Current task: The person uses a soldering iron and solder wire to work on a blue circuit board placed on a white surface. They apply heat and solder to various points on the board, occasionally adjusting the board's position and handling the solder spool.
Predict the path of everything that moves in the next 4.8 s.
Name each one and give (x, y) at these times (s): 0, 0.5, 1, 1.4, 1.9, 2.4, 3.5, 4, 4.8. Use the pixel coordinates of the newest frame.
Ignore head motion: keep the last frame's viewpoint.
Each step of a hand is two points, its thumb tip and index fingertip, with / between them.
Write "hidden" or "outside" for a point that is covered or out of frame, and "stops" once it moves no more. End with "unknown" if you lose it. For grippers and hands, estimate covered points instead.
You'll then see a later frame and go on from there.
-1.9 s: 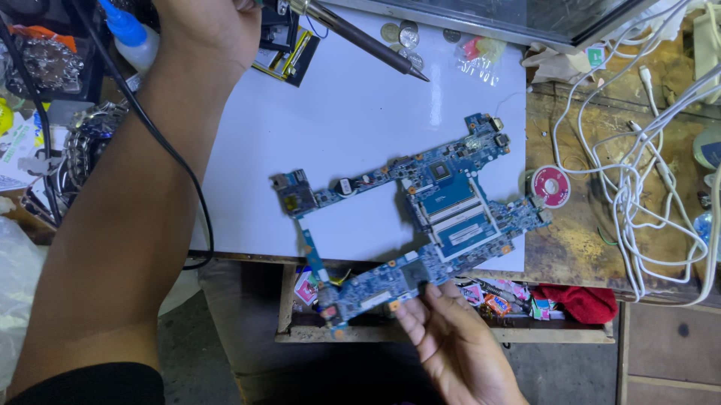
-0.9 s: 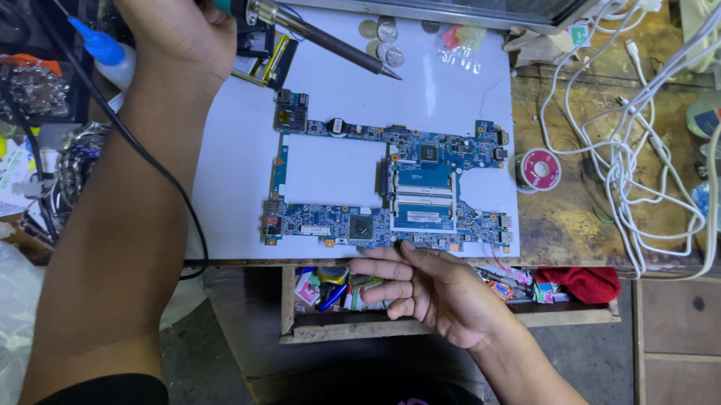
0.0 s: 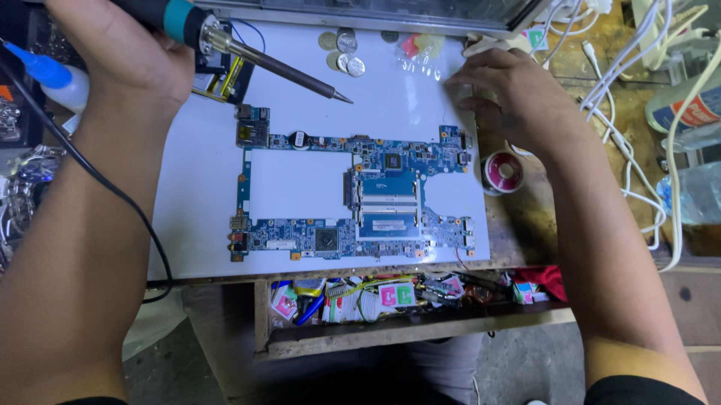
teal-handled soldering iron: (203, 32) (217, 66) (257, 42) (242, 53) (262, 69) (300, 100) (393, 149) (386, 142) (388, 144)
thin piece of solder wire: (439, 94) (438, 95) (409, 111) (433, 107) (426, 122) (442, 127) (433, 119) (443, 76) (439, 114)
left hand: outside/(120, 12) outside/(152, 39) outside/(178, 25) outside/(164, 39) outside/(199, 51) (230, 37)/(240, 64) (373, 188)/(366, 161) (368, 162)/(352, 147) (366, 161)/(350, 145)
right hand: (467, 106)/(455, 78) (455, 100)/(454, 87) (430, 108)/(424, 97) (445, 104)/(445, 95) (444, 120)/(441, 109) (465, 127)/(456, 115) (454, 120)/(447, 109) (475, 74)/(456, 66) (457, 110)/(457, 104)

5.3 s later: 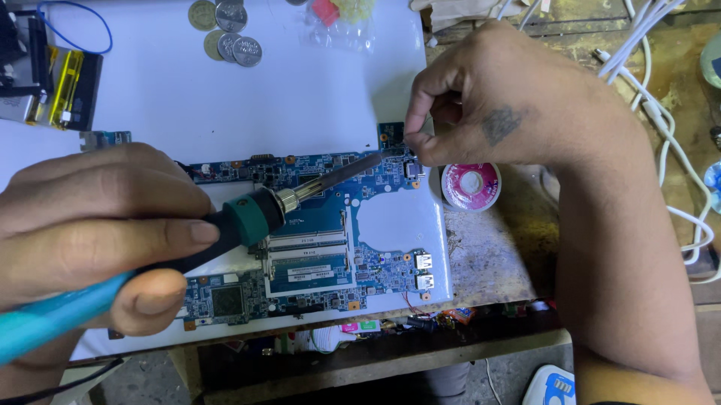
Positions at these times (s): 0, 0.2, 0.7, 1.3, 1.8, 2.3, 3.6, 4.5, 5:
teal-handled soldering iron: (266, 210) (270, 213) (280, 215) (283, 211) (287, 209) (286, 209) (289, 209) stops
left hand: (210, 300)/(210, 238) (209, 294)/(217, 241) (224, 281)/(224, 235) (238, 271)/(230, 229) (244, 269)/(236, 229) (242, 264)/(234, 227) (242, 265)/(234, 227) (244, 259)/(236, 226) (246, 256)/(241, 226)
right hand: (430, 158)/(418, 129) (422, 163)/(414, 132) (419, 168)/(411, 137) (417, 170)/(409, 139) (419, 173)/(408, 142) stops

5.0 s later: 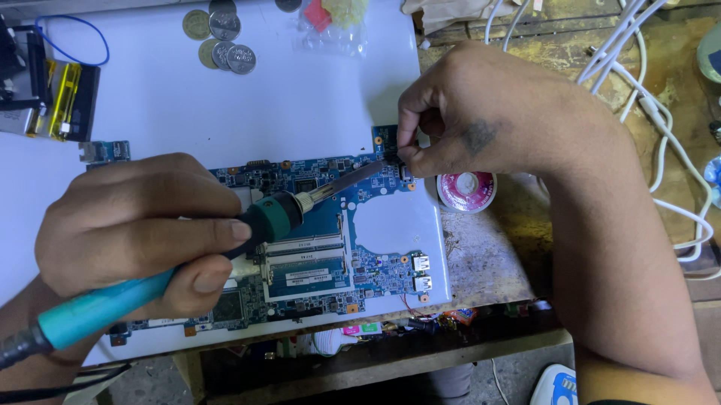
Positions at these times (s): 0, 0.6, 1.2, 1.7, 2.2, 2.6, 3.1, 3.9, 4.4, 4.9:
teal-handled soldering iron: (286, 210) (280, 192) (291, 198) (295, 202) (288, 201) (289, 201) (280, 203) (268, 202) (282, 210) (279, 229)
thin piece of solder wire: (393, 156) (394, 137) (395, 117) stops
left hand: (240, 260)/(235, 230) (175, 172)/(189, 176) (210, 174)/(213, 183) (228, 201)/(219, 200) (239, 229)/(230, 213) (240, 233)/(233, 214) (223, 248)/(229, 232) (192, 213)/(203, 215) (225, 242)/(222, 230) (238, 297)/(225, 264)
right hand: (416, 175)/(405, 139) (431, 75)/(414, 47) (369, 370)/(393, 349) (391, 112)/(374, 93) (419, 154)/(389, 124) (419, 159)/(387, 124) (418, 161)/(386, 127) (418, 163)/(383, 124) (417, 159)/(383, 117) (414, 163)/(380, 119)

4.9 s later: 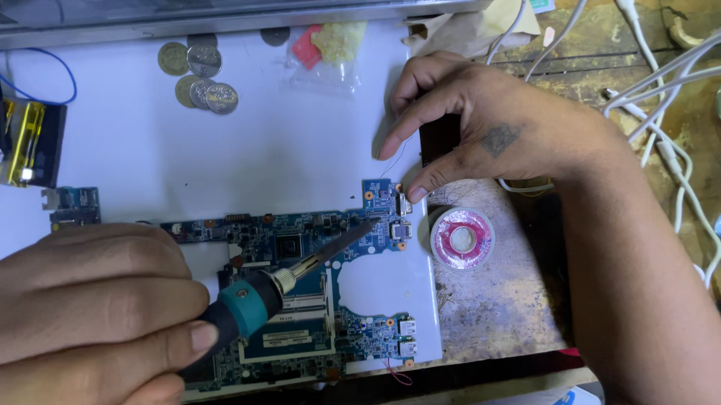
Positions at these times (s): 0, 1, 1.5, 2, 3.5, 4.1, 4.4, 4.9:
teal-handled soldering iron: (264, 292) (265, 283) (270, 279) (268, 279) (265, 283) stops
left hand: (210, 382)/(199, 336) (206, 342)/(204, 317) (207, 339)/(209, 316) (205, 335)/(210, 316) (202, 353)/(198, 312) (201, 363)/(195, 313) (199, 367)/(195, 315) (201, 368)/(198, 318)

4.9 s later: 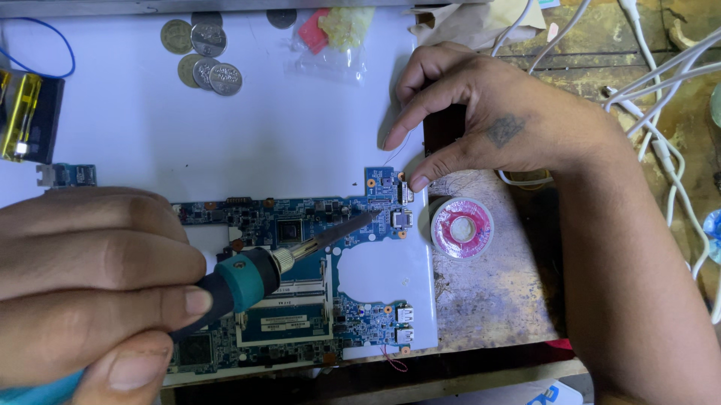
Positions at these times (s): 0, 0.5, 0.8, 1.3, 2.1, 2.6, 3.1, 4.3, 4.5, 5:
teal-handled soldering iron: (263, 271) (265, 269) (266, 261) (259, 265) (271, 265) (265, 262) (261, 263) (255, 284) (253, 273) (270, 274)
left hand: (198, 358)/(194, 307) (190, 330)/(190, 297) (188, 317)/(196, 289) (182, 316)/(191, 295) (207, 313)/(202, 298) (197, 310)/(198, 295) (192, 301)/(192, 290) (157, 295)/(170, 283) (143, 276)/(164, 268) (187, 274)/(191, 269)

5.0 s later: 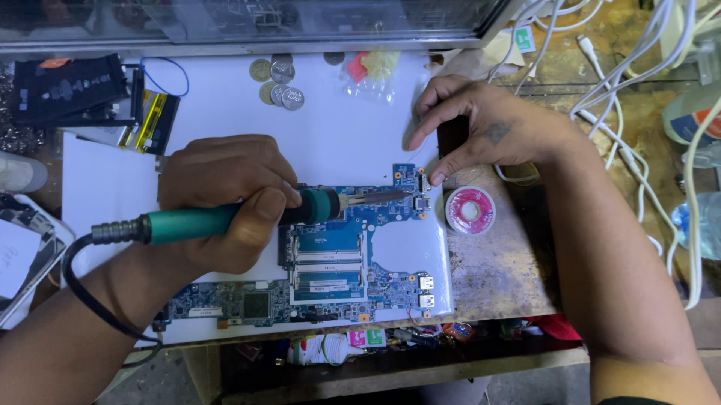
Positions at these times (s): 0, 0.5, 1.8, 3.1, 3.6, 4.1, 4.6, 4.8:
left hand: (286, 192)/(279, 203) (289, 211)/(285, 218) (282, 203)/(274, 213) (294, 231)/(288, 231) (292, 227)/(284, 231) (287, 222)/(281, 228) (290, 209)/(281, 221) (274, 174)/(272, 197)

